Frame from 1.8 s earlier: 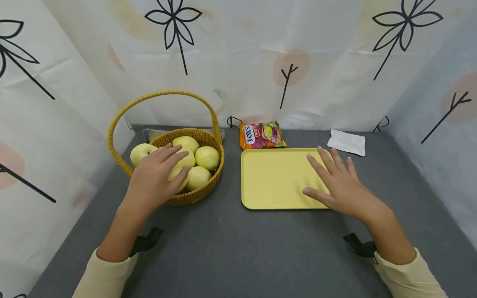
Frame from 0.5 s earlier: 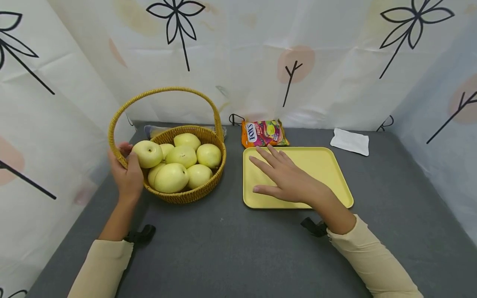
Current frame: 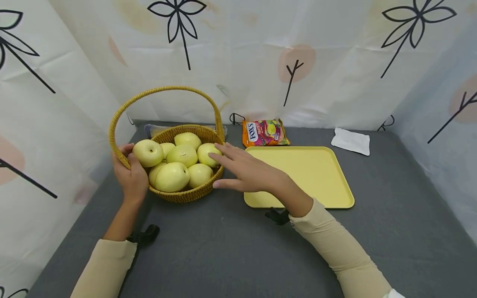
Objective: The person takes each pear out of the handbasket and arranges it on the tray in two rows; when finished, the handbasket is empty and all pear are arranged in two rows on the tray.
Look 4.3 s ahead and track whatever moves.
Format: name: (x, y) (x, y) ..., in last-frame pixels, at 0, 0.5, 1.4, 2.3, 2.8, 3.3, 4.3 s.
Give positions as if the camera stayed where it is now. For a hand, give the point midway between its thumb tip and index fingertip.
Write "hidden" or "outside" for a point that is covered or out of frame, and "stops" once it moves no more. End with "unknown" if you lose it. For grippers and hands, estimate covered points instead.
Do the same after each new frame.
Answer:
yellow-green pear: (148, 153) (148, 153) (147, 153) (189, 150) (206, 151) (211, 153) (243, 139)
right hand: (211, 171) (164, 156) (138, 154) (185, 150) (199, 148) (204, 151) (238, 135)

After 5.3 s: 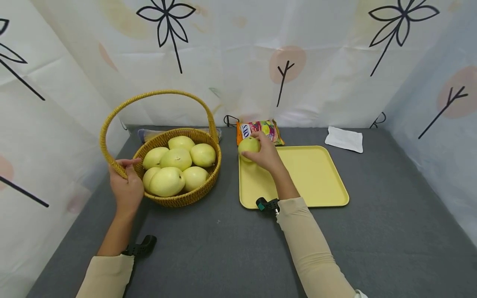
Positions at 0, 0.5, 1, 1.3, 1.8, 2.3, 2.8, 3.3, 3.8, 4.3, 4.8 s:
yellow-green pear: (167, 181) (167, 181) (167, 181) (167, 181) (167, 181) (167, 181) (167, 181) (166, 180) (166, 179) (169, 176) (176, 169)
right hand: (245, 144) (246, 144) (247, 143) (246, 142) (224, 144) (180, 177) (154, 184) (147, 185) (160, 181) (159, 180) (168, 167)

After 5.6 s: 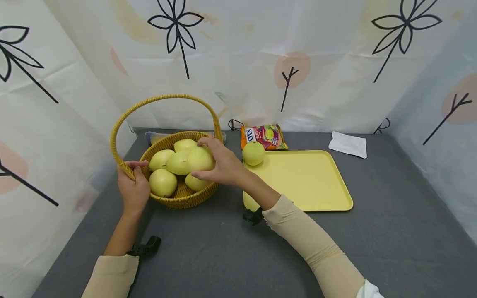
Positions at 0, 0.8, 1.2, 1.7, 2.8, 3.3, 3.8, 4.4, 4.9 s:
yellow-green pear: (200, 161) (236, 145) (254, 139) (273, 137) (276, 152) stops
right hand: (193, 159) (232, 143) (252, 135) (270, 133) (271, 150) (271, 148) (271, 149) (254, 147) (208, 161)

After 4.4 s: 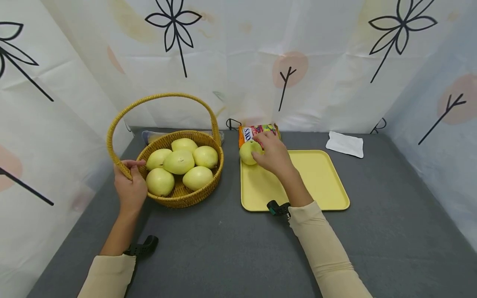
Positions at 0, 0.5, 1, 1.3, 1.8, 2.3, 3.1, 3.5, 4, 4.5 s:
yellow-green pear: (205, 157) (205, 157) (203, 157) (201, 155) (193, 156) (200, 157) (196, 167) (203, 169) (216, 160) (249, 136)
right hand: (252, 146) (206, 160) (198, 157) (194, 155) (188, 148) (191, 147) (190, 168) (196, 170) (209, 160) (243, 134)

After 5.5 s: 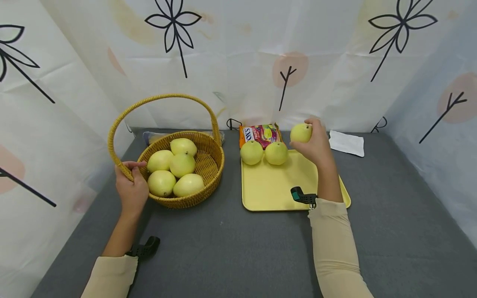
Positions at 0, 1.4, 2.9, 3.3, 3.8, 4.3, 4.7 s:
yellow-green pear: (302, 135) (299, 152) stops
right hand: (299, 131) (294, 151) (249, 140) (225, 145) (201, 152) (185, 154) (180, 159)

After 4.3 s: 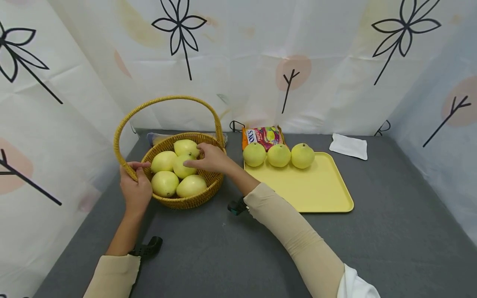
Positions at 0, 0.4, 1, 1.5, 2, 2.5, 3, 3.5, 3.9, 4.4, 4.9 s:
yellow-green pear: (185, 166) (185, 167) (186, 165) (187, 163) (188, 159) (189, 156) (191, 157) (197, 168) (199, 172) (205, 166) (219, 157)
right hand: (189, 155) (183, 160) (183, 160) (183, 159) (184, 155) (185, 151) (187, 153) (194, 165) (195, 169) (201, 163) (215, 153)

